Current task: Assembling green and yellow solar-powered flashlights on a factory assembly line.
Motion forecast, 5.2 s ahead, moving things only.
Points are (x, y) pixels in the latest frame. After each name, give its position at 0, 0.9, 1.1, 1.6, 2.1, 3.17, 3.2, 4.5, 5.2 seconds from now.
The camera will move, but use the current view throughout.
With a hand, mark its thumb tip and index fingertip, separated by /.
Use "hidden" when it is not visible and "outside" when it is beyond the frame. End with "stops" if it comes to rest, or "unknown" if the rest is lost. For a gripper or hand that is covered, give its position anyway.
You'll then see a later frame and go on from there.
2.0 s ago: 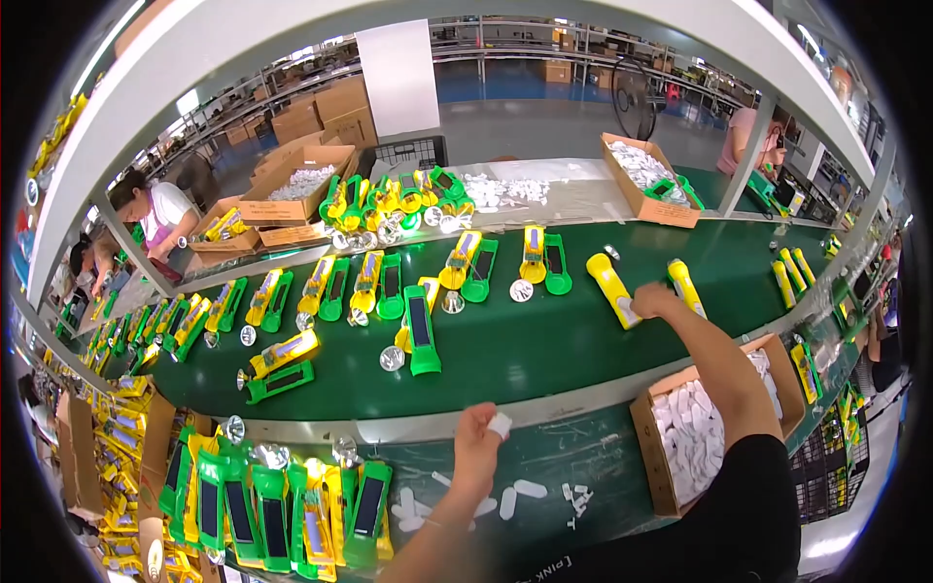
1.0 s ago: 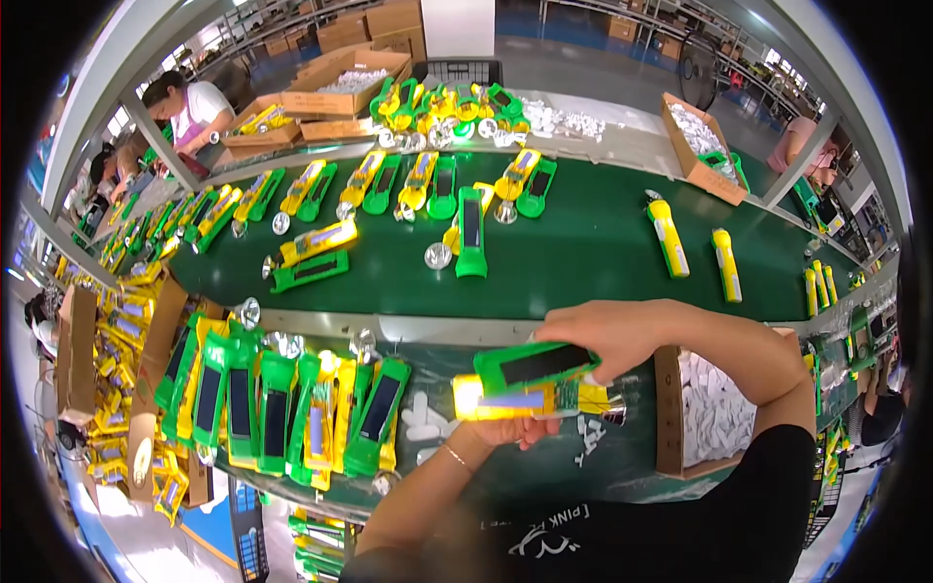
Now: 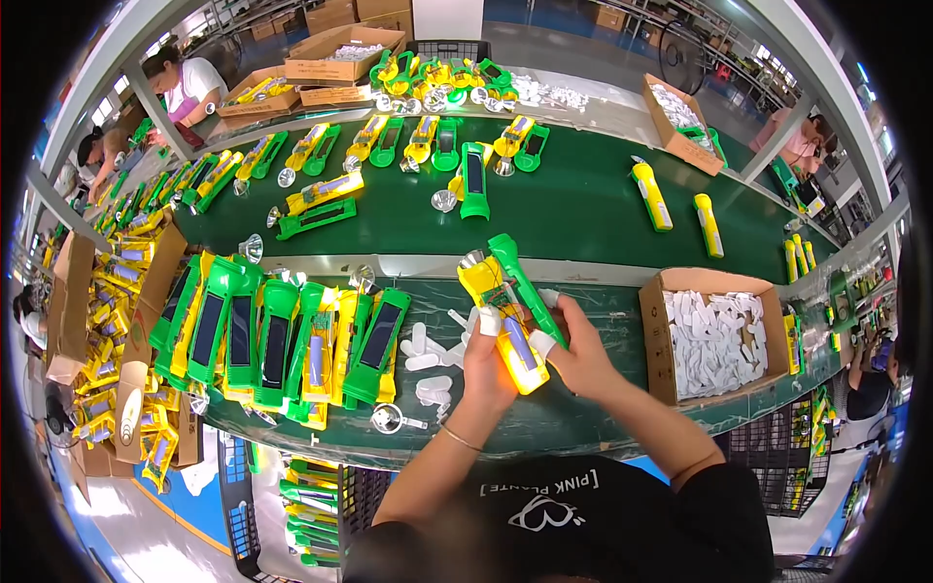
yellow flashlight body: (506, 328) (459, 320) (402, 297) (435, 323) (466, 311) (471, 318) (471, 318) (456, 324) (465, 322)
green solar panel shell: (526, 291) (483, 314) (429, 292) (464, 321) (489, 286) (501, 300) (501, 301) (479, 318) (451, 329)
white oval plastic cover: hidden hidden (507, 353) (507, 353) (479, 319) hidden hidden (465, 326) hidden
left hand: (487, 312)/(506, 295) (480, 324)/(476, 302) (434, 307)/(428, 287) (467, 338)/(451, 313) (513, 331)/(479, 307) (489, 328)/(485, 300) (489, 328)/(484, 300) (464, 335)/(468, 307) (474, 348)/(460, 322)
right hand: (532, 342)/(542, 301) (530, 333)/(527, 310) (520, 350)/(520, 329) (529, 349)/(530, 339) (496, 327)/(491, 310) (511, 337)/(508, 303) (510, 338)/(507, 304) (489, 366)/(498, 326) (485, 385)/(498, 368)

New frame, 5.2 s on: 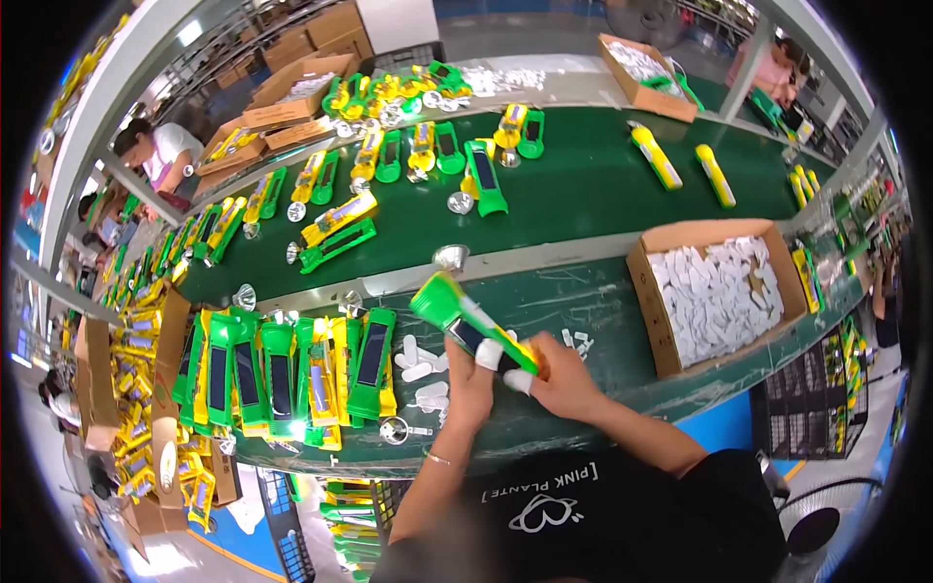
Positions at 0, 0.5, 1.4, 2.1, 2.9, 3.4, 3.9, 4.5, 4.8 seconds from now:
yellow flashlight body: (481, 319) (467, 353) (499, 365) (490, 371) (491, 371) (495, 365) (502, 285) (629, 180) (639, 173)
green solar panel shell: (469, 328) (476, 324) (487, 317) (477, 326) (478, 320) (484, 312) hidden hidden hidden
yellow flashlight body: (512, 125) (512, 125) (512, 125) (512, 125) (512, 125) (512, 125) (512, 125) (512, 125) (531, 103)
green solar panel shell: (532, 133) (532, 133) (532, 133) (532, 133) (532, 133) (532, 133) (532, 133) (532, 133) (551, 113)
white oval plastic cover: hidden hidden (485, 374) (480, 381) (476, 378) (482, 369) (487, 286) hidden hidden
left hand: (494, 342)/(477, 319) (491, 356)/(476, 337) (532, 386)/(522, 347) (525, 391)/(517, 351) (524, 397)/(518, 353) (526, 390)/(523, 354) (529, 309)/(519, 284) (507, 261)/(503, 244) (526, 261)/(529, 242)
right hand: (512, 377)/(522, 358) (559, 335)/(563, 326) (519, 359)/(526, 350) (516, 369)/(516, 355) (494, 362)/(486, 325) (499, 353)/(487, 316) (498, 253)/(488, 241) (592, 144)/(610, 137) (535, 146)/(555, 141)

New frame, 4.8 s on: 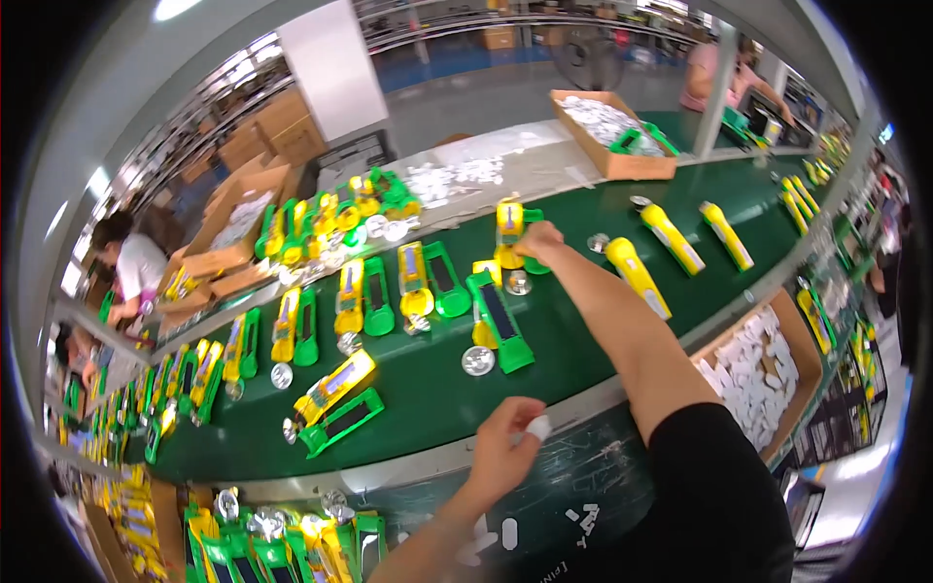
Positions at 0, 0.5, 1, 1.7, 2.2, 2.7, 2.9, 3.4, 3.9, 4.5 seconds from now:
yellow flashlight body: (509, 233) (506, 299) outside (451, 580) (412, 571) (386, 569) (390, 565) (409, 548) (404, 567) (411, 568)
green solar panel shell: (535, 240) (534, 276) (492, 582) (465, 575) (432, 561) (413, 556) (415, 552) (426, 531) (420, 552) (422, 544)
white oval plastic cover: hidden hidden hidden hidden hidden (491, 517) (495, 520) (456, 569) (454, 554) (444, 539)
left hand: (539, 429)/(538, 408) (436, 432)/(467, 428) (501, 534)/(523, 514) (452, 531)/(474, 498) (403, 538)/(433, 504) (434, 550)/(404, 518) (439, 548)/(409, 516) (437, 523)/(441, 503) (482, 529)/(438, 505) (493, 534)/(437, 511)
right hand: (512, 257)/(532, 243) (537, 312)/(511, 270) (513, 524)/(499, 526) (512, 533)/(504, 496) (506, 514)/(492, 488) (501, 531)/(494, 503) (501, 524)/(500, 504) (459, 578)/(455, 561) (461, 561)/(442, 536) (454, 543)/(450, 527)

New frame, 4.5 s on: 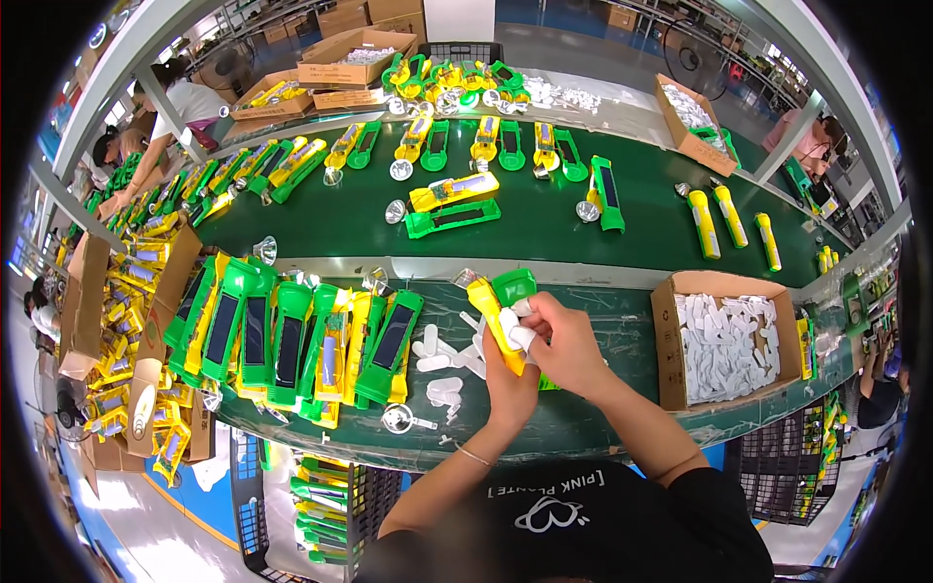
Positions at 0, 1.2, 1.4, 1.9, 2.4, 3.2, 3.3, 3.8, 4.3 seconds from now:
yellow flashlight body: (494, 322) (488, 328) (498, 321) (491, 314) (481, 316) (491, 347) (491, 363) (518, 376) (543, 381)
green solar panel shell: (519, 296) (506, 318) (520, 310) (518, 309) (506, 316) (478, 362) (459, 354) (493, 343) (528, 330)
white oval plastic cover: (510, 326) (476, 319) (488, 314) (489, 311) (487, 324) (474, 353) (469, 361) (494, 374) (521, 389)
left hand: (537, 355)/(500, 313) (504, 327)/(499, 318) (515, 337)/(508, 315) (516, 347)/(500, 302) (491, 338)/(486, 307) (502, 359)/(490, 338) (501, 364)/(485, 348) (528, 395)/(522, 358) (561, 411)/(554, 369)
right hand: (518, 334)/(521, 316) (525, 353)/(525, 325) (533, 349)/(535, 315) (521, 351)/(534, 311) (513, 361)/(527, 322) (511, 406)/(523, 376) (515, 419)/(525, 389) (564, 364)/(565, 353) (563, 388)/(571, 373)

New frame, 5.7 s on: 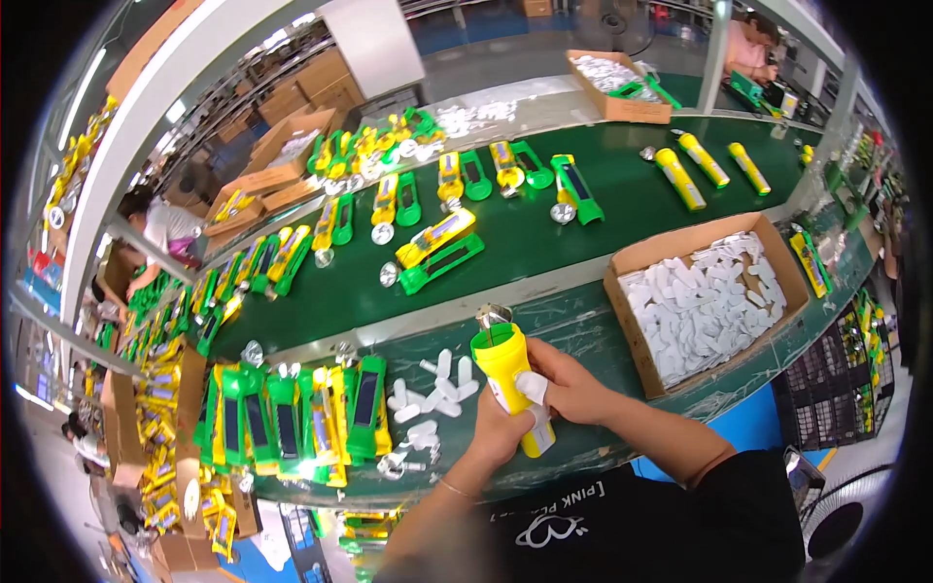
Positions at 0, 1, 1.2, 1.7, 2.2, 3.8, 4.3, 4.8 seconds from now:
yellow flashlight body: (512, 388) (636, 196) stops
yellow flashlight body: (564, 191) (567, 190) (539, 204) (481, 370) (466, 373) (431, 366) (435, 372) (429, 375)
green solar panel shell: (577, 188) (580, 195) (555, 205) (487, 330) (479, 337) (453, 344) (450, 339) (443, 344)
white oval plastic cover: hidden hidden hidden hidden hidden (433, 403) (437, 383) (432, 385)
left hand: (541, 407)/(532, 368) (508, 359)/(506, 347) (497, 365)/(493, 350) (464, 358)/(488, 341) (444, 368)/(472, 352) (479, 398)/(454, 367) (476, 395)/(446, 366) (469, 395)/(435, 368)
right hand: (518, 377)/(502, 351) (573, 196)/(563, 197) (555, 206)/(542, 197) (467, 333)/(484, 315) (478, 360)/(488, 340) (446, 413)/(436, 391) (447, 384)/(442, 368) (443, 381)/(437, 370)

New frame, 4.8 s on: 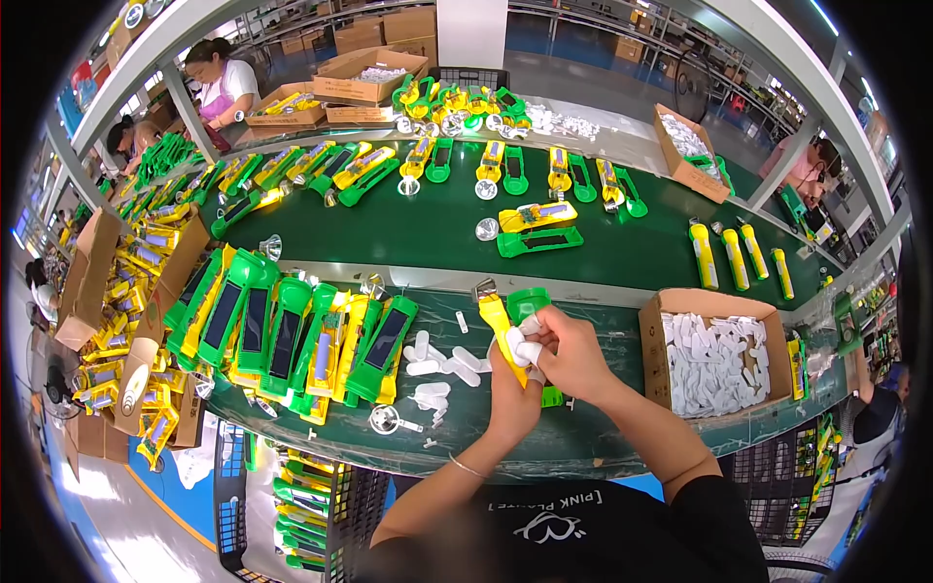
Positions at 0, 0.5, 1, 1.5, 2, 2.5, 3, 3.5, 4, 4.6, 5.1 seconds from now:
yellow flashlight body: (503, 337) (498, 345) (491, 347) (492, 347) (483, 349) (471, 353) (474, 375) (460, 372) (483, 389) (487, 392) (491, 393)
green solar panel shell: (531, 310) (517, 322) (514, 331) (513, 340) (499, 340) (451, 357) (458, 349) (466, 341) (473, 333) (488, 349) (490, 347)
white oval plastic cover: (518, 345) (495, 342) (475, 339) (493, 346) (487, 355) (457, 356) hidden hidden hidden (476, 403) (478, 401)
left hand: (537, 368)/(516, 330) (524, 356)/(510, 321) (514, 353)/(502, 331) (514, 379)/(510, 328) (517, 368)/(497, 336) (486, 357)/(469, 340) (494, 385)/(492, 366) (475, 384)/(480, 366) (506, 420)/(507, 387) (513, 423)/(513, 393) (516, 424)/(516, 392)
right hand: (530, 345)/(529, 331) (543, 344)/(537, 318) (524, 354)/(522, 330) (517, 371)/(528, 334) (520, 391)/(520, 348) (499, 416)/(512, 395) (552, 410)/(543, 401) (517, 412)/(517, 399) (504, 404)/(508, 390) (506, 403)/(516, 384) (500, 394)/(493, 355)

